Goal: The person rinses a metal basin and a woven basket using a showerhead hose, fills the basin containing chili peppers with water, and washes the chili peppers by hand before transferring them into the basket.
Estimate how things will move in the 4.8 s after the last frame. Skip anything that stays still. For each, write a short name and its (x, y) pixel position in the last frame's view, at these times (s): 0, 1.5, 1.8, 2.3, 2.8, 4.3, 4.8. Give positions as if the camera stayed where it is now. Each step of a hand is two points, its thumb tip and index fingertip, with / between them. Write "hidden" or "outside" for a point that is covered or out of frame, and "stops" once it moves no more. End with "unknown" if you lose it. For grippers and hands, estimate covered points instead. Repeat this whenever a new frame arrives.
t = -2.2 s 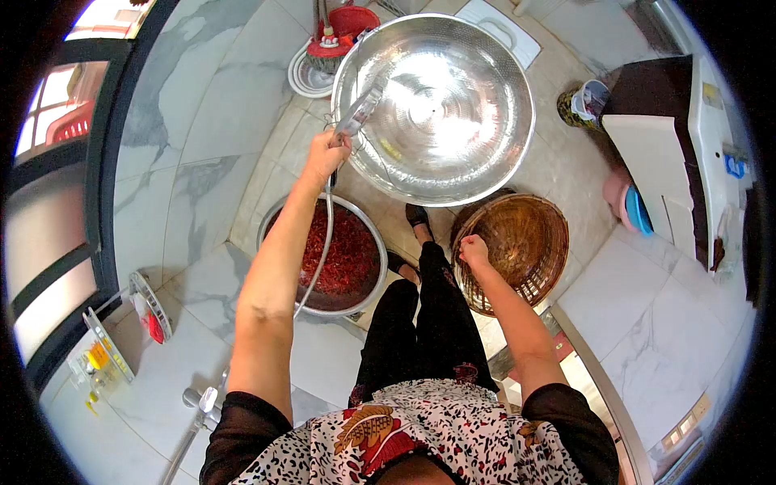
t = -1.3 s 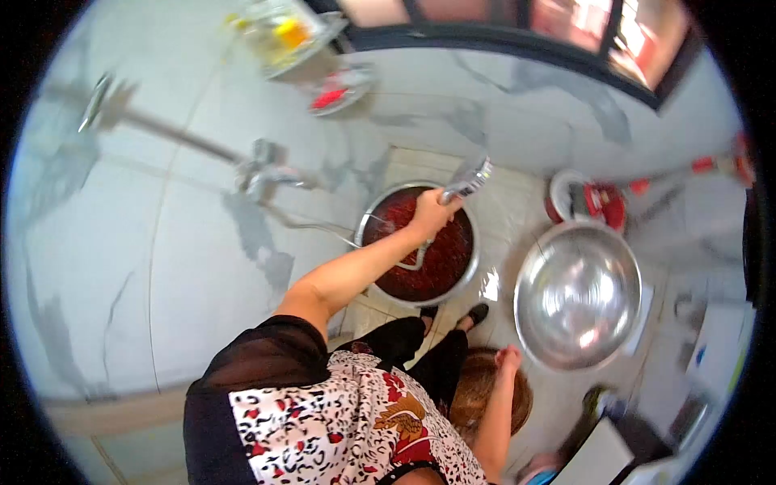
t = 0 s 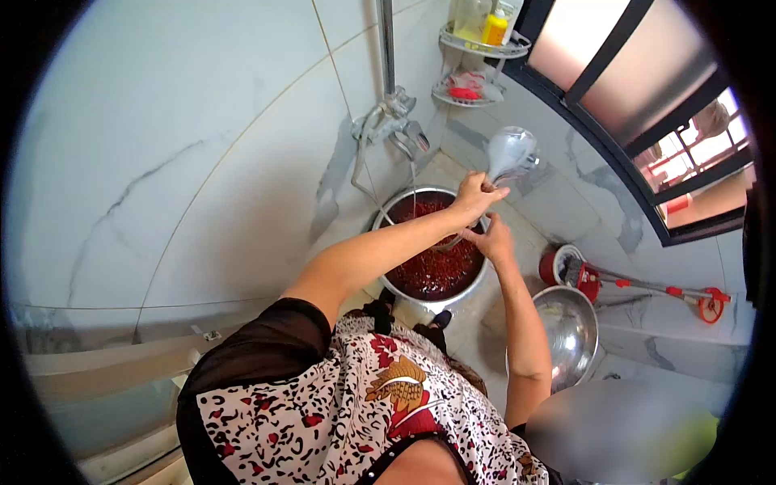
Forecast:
chrome showerhead with hose: (509, 155) (363, 129) (362, 141) (429, 179) (516, 274) (517, 331) (517, 330)
left hand: (504, 191)/(489, 191) (386, 138)/(394, 149) (388, 142)/(387, 158) (426, 170)/(429, 195) (515, 288)/(519, 275) (528, 339)/(529, 335) (526, 340)/(529, 331)
right hand: (464, 231)/(489, 216) (457, 221)/(460, 224) (446, 205)/(448, 211) (479, 308)/(479, 314) (478, 362)/(471, 367) (469, 375)/(464, 374) (482, 373)/(478, 374)

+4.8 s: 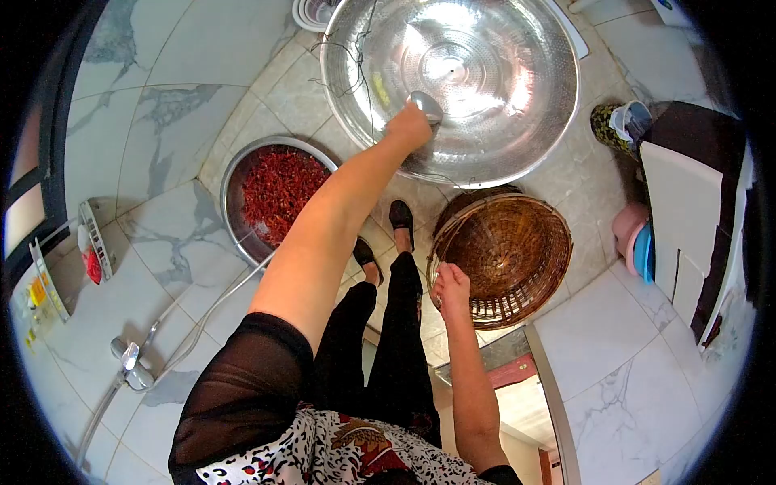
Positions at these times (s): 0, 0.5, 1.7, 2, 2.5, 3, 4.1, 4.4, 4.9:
left hand: (424, 124)/(410, 109) (444, 160)/(450, 114) (492, 370)/(512, 343) (581, 394)/(599, 372) (659, 322)/(678, 300) unknown
right hand: (442, 263)/(440, 272) (428, 271)/(424, 280) (526, 428)/(520, 430) (570, 416)/(566, 421) (654, 408)/(650, 411) (714, 353)/(710, 357) unknown

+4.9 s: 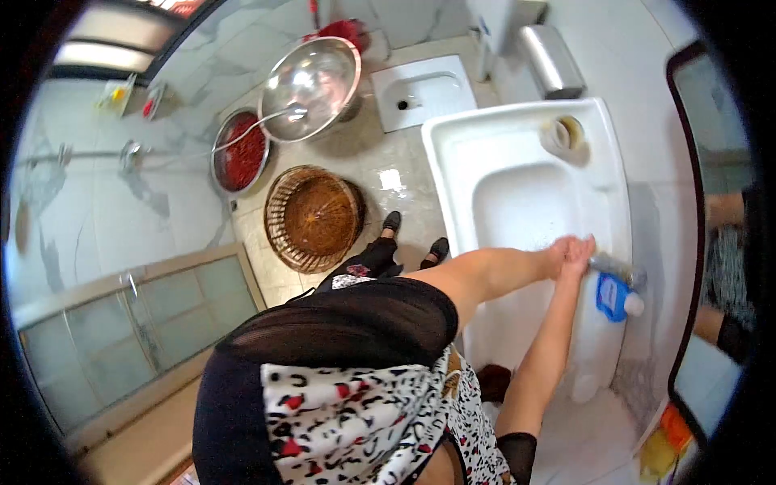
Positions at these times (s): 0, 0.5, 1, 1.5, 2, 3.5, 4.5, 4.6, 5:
chrome sink faucet lever: (623, 270) (623, 270) (627, 266) (613, 270) (594, 276) hidden hidden hidden hidden
left hand: (581, 241)/(590, 248) (579, 244)/(583, 252) (566, 241)/(570, 222) (549, 237)/(554, 214) (489, 204)/(491, 191) (187, 215)/(184, 206) (129, 169)/(137, 169) (124, 163)/(132, 162) (123, 152)/(129, 152)
right hand: (590, 237)/(582, 241) (568, 263)/(576, 260) (638, 269)/(632, 278) (605, 245)/(596, 249) (516, 220)/(513, 218) (223, 204)/(227, 197) (192, 157)/(196, 156) (192, 152)/(196, 151) (196, 148)/(199, 148)

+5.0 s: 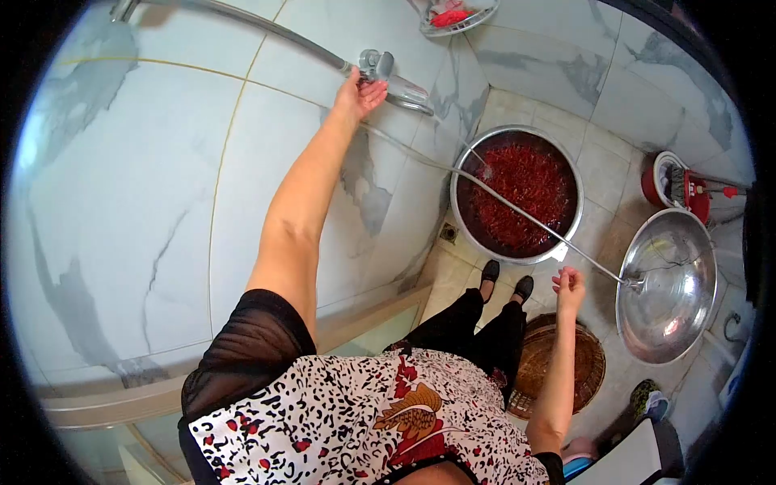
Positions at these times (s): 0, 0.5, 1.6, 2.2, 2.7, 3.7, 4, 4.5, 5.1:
chrome showerhead with hose: (634, 284) (634, 284) (634, 284) (634, 284) (634, 284) (634, 284) (634, 284) (634, 277) (664, 298)
chrome shower valve knob: (364, 73) (367, 73) (367, 70) (369, 70) (369, 71) (345, 68) (338, 69) stops
left hand: (353, 68)/(370, 79) (359, 65)/(372, 73) (363, 63)/(385, 73) (358, 63)/(372, 65) (364, 64)/(381, 70) (342, 67)/(355, 64) (335, 68)/(348, 66) (334, 68)/(349, 66) (327, 67)/(343, 68)
right hand: (564, 271)/(563, 269) (555, 256)/(554, 255) (550, 263)/(543, 266) (544, 266)/(538, 269) (546, 273)/(542, 274) (613, 269)/(605, 275) (637, 290)/(634, 295) (631, 272)/(630, 275) (644, 303)/(641, 307)

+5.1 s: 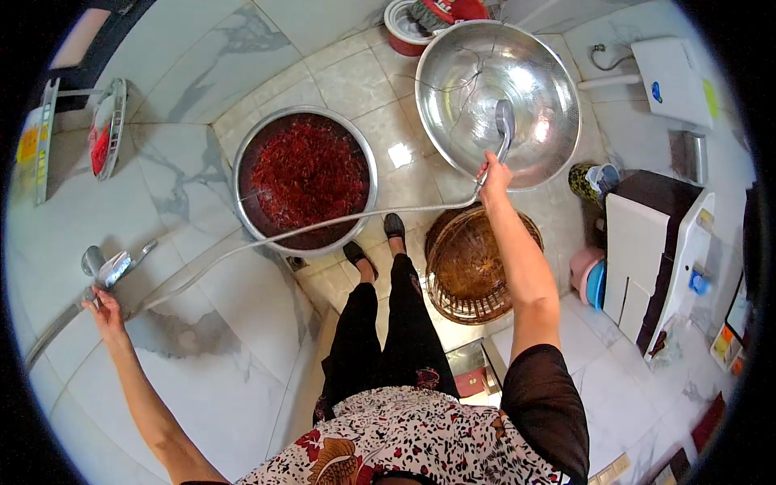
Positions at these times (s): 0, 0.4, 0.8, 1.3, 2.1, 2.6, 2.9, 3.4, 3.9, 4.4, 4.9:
chrome showerhead with hose: (504, 124) (517, 121) (516, 117) (524, 143) (594, 190) (626, 181) (636, 160) (645, 121) (649, 73) (651, 84) (624, 37)
left hand: (86, 302)/(92, 289) (81, 291)/(91, 289) (81, 286)/(95, 289) (216, 257)/(218, 257) (351, 224)/(347, 211) (405, 219)/(402, 207) (438, 215)/(432, 198) (461, 213)/(448, 205) (466, 185)/(462, 176) (464, 171)/(462, 164) (448, 162)/(449, 150)
right hand: (488, 152)/(489, 159) (493, 153)/(494, 163) (492, 150)/(493, 159) (501, 167)/(500, 176) (567, 197)/(565, 206) (598, 184)/(598, 195) (614, 165)/(617, 177) (615, 130)/(617, 149) (625, 84)/(632, 104) (626, 91)/(633, 111) (605, 41)/(611, 60)

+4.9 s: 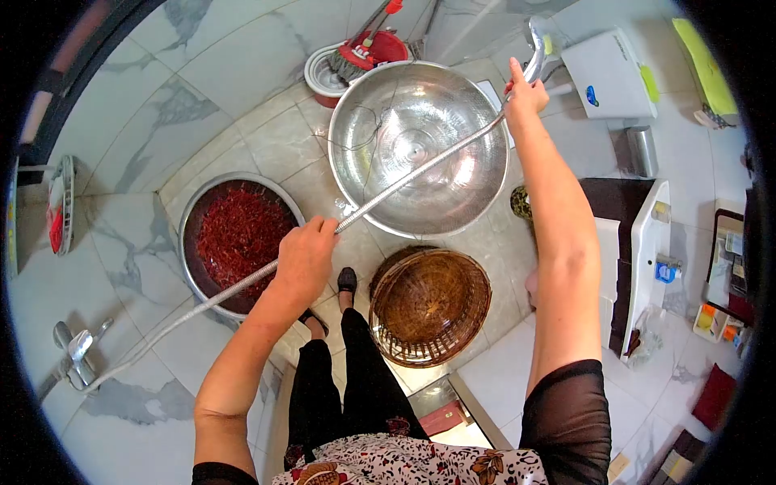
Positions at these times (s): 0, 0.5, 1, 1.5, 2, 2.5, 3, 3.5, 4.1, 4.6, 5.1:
chrome showerhead with hose: (536, 48) (517, 47) (481, 88) (435, 120) (419, 138) (404, 149) (405, 168) (408, 169) (424, 177) (431, 173) (457, 188)
left hand: (335, 240)/(334, 228) (329, 228)/(329, 217) (316, 231)/(317, 219) (316, 268)/(319, 255) (310, 278)/(315, 266) (303, 289)/(309, 278) (306, 295)/(314, 283) (309, 296)/(313, 286) (321, 304)/(325, 294) (326, 308)/(330, 298) (336, 318)/(340, 301)
right hand: (512, 60)/(523, 78) (494, 58)/(499, 71) (475, 94)/(472, 105) (443, 134)/(447, 146) (429, 151)/(432, 163) (419, 162)/(422, 173) (418, 181)/(426, 190) (420, 182)/(425, 192) (430, 197)/(436, 204) (431, 194)/(435, 203) (450, 208)/(459, 216)

